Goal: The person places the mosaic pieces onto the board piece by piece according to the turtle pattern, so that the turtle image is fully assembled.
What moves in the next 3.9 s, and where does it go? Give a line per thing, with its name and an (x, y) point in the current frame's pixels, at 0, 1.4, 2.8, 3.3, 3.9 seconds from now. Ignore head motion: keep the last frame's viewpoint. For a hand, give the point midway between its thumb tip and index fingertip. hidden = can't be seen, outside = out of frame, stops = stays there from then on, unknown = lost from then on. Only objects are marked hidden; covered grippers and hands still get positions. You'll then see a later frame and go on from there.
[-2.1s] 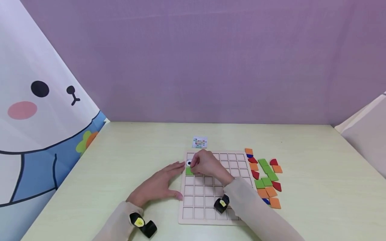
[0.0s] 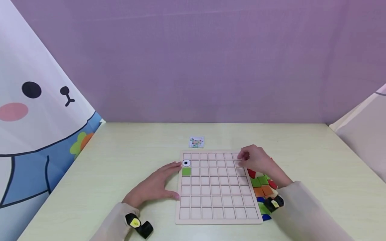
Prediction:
red quarter-circle tile: (252, 173) (252, 174) (243, 165) (231, 164) (216, 164)
right hand: (237, 163) (250, 177) (239, 168) (227, 165) (215, 163)

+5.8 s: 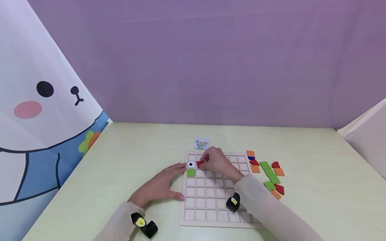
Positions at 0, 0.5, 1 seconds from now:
right hand: (198, 166) (199, 166) (210, 162)

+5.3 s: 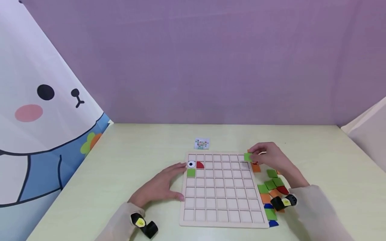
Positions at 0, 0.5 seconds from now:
green square tile: (248, 157) (226, 158)
right hand: (247, 155) (227, 155)

